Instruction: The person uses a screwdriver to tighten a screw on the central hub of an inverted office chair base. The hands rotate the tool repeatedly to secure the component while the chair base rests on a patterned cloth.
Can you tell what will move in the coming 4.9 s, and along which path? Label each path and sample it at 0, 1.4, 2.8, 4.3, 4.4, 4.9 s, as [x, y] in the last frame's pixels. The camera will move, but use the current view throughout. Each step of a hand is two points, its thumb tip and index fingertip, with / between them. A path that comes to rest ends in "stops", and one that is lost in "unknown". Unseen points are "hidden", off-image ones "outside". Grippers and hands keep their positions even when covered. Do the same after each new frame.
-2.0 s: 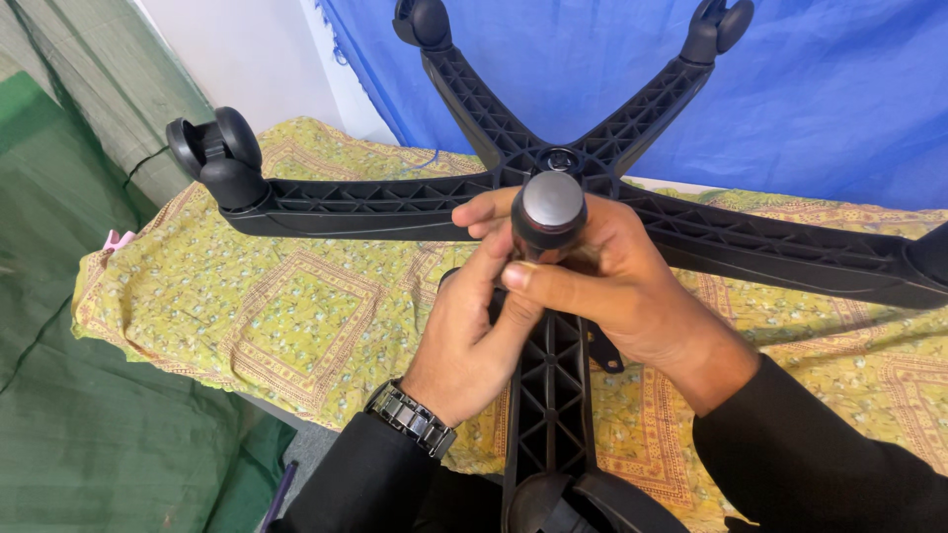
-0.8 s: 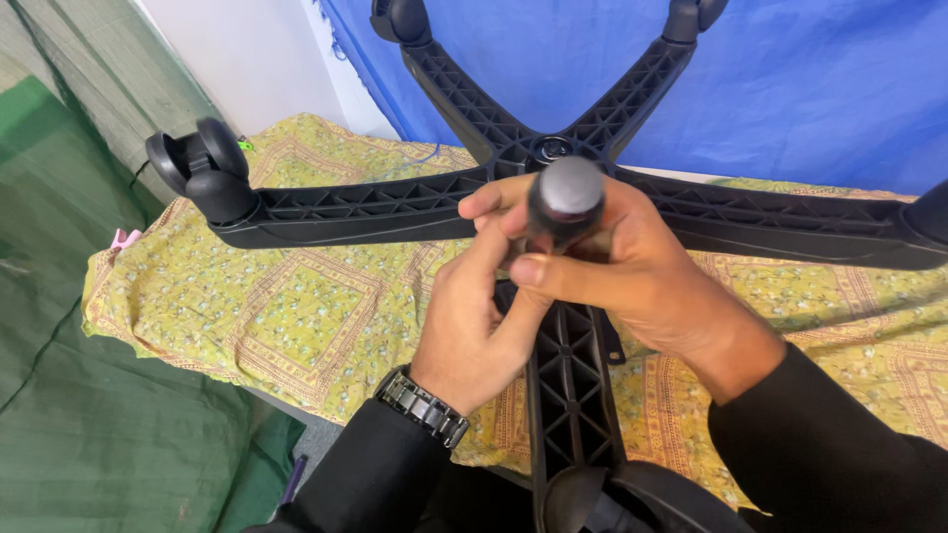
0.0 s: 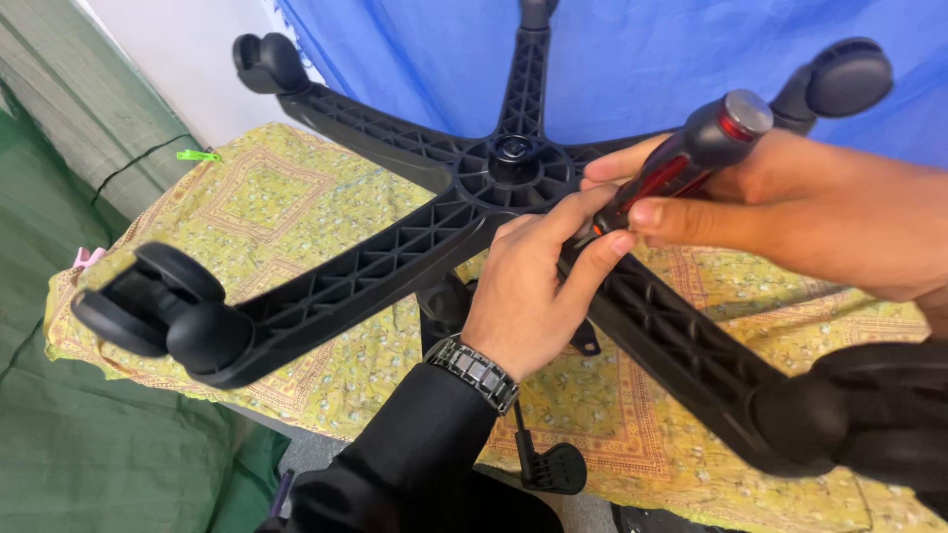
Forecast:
red and black screwdriver: [667, 170] [592, 129] [508, 158] [519, 144] [512, 149] [506, 152]
black five-legged office chair base: [512, 175] [506, 189] [497, 207] [506, 201] stops
left hand: [628, 237]/[617, 195] [552, 357]/[557, 317] [508, 242]/[517, 227] [518, 203]/[532, 205] [515, 201]/[534, 212] [518, 212]/[527, 180]
right hand: [640, 215]/[603, 183] [555, 150]/[550, 115] [512, 138]/[484, 118] [504, 161]/[479, 172] [531, 158]/[487, 156] [527, 158]/[484, 162]

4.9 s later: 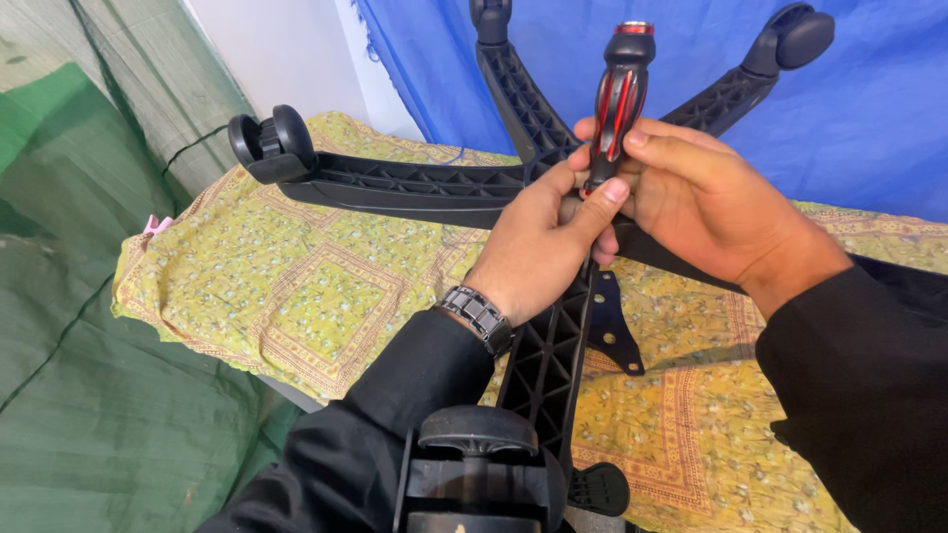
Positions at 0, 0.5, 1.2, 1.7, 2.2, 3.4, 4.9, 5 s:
red and black screwdriver: [613, 130] [622, 130] [631, 130] [634, 132] [634, 130] [641, 123] [637, 112] [643, 107]
left hand: [620, 188]/[622, 163] [624, 196]/[625, 212] [634, 192]/[637, 220] [641, 195]/[640, 189] [629, 188]/[627, 179] [625, 167]/[641, 203] [629, 164]/[643, 194] [634, 169]/[644, 188]
right hand: [638, 135]/[590, 139] [630, 140]/[588, 147] [647, 146]/[595, 152] [647, 145]/[602, 148] [643, 147]/[606, 141] [655, 138]/[601, 147] [667, 121]/[612, 130] [652, 121]/[609, 131]

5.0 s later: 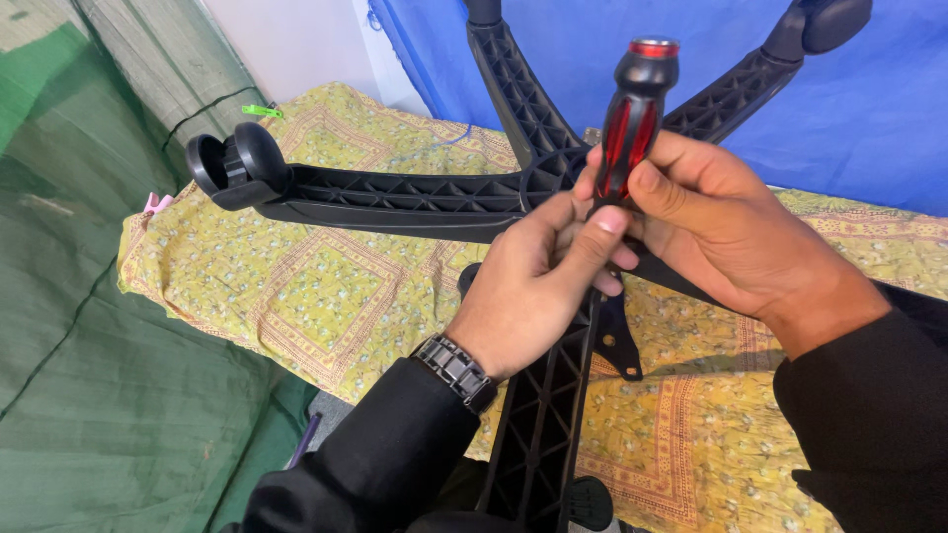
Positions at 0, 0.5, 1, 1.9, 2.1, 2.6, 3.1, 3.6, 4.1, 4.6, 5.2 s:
red and black screwdriver: [627, 145] [634, 140] [636, 129] [634, 123] [616, 134] [615, 138] [605, 136] [611, 134] [614, 131] [601, 141] [615, 139]
left hand: [612, 216]/[626, 229] [613, 205]/[613, 183] [608, 187]/[635, 214] [633, 181]/[641, 210] [634, 187]/[634, 189] [627, 186]/[638, 220] [640, 199]/[644, 210] [624, 192]/[624, 211] [622, 199]/[618, 212] [620, 196]/[615, 212] [622, 206]/[624, 192]
right hand: [633, 165]/[589, 167] [631, 170]/[591, 152] [638, 153]/[591, 166] [640, 143]/[590, 145] [652, 146]/[577, 152] [648, 143]/[567, 147] [635, 149]/[570, 149] [621, 145]/[564, 157] [619, 145]/[569, 160] [644, 148]/[569, 158] [627, 150]/[573, 159]

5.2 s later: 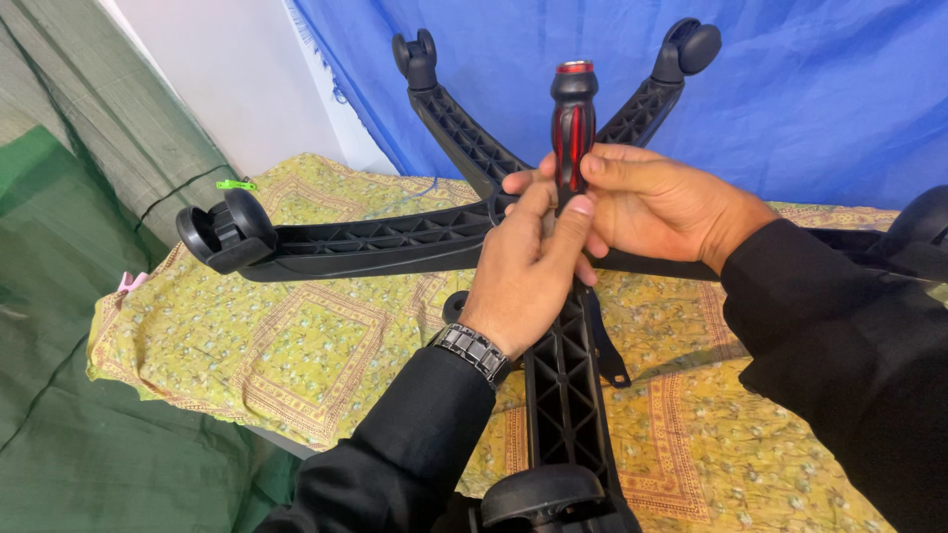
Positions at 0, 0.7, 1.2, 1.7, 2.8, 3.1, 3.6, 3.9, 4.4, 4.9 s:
left hand: [588, 202]/[587, 196] [584, 200]/[588, 205] [583, 199]/[592, 199] [586, 200]/[590, 201] [585, 194]/[585, 213] [584, 201]/[582, 196] [584, 203]/[578, 194] [590, 198]/[594, 205] [594, 201]/[592, 210] [609, 210]/[597, 211]

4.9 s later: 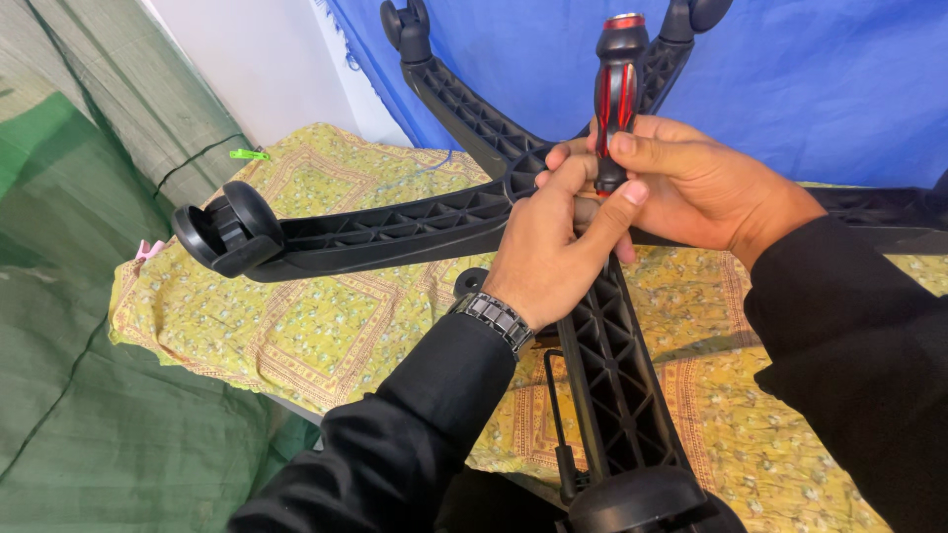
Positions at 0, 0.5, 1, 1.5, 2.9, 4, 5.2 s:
left hand: [638, 189]/[624, 191] [623, 186]/[634, 183] [629, 198]/[622, 191] [632, 203]/[628, 191] [618, 205]/[624, 186] [613, 180]/[624, 186] [620, 181]/[631, 186]
right hand: [611, 132]/[566, 151] [624, 135]/[585, 146] [641, 120]/[574, 131] [633, 120]/[567, 134] [631, 123]/[583, 125] [620, 127]/[573, 139] [628, 126]/[575, 137]

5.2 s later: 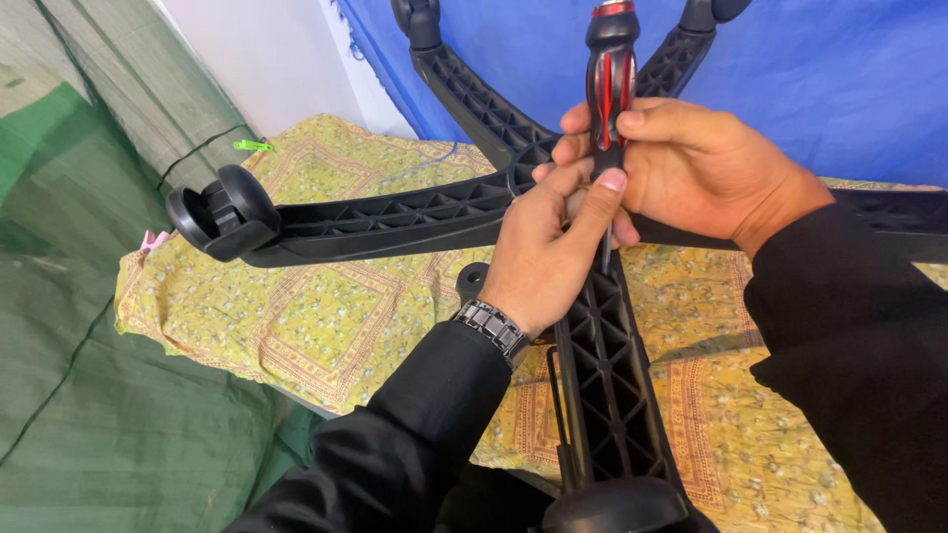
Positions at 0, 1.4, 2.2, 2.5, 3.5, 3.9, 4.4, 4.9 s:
right hand: [630, 118]/[575, 130] [614, 119]/[580, 129] [617, 126]/[573, 129] [621, 119]/[572, 128] [615, 123]/[574, 152] [612, 116]/[575, 127] [604, 128]/[569, 138] [615, 119]/[576, 127]

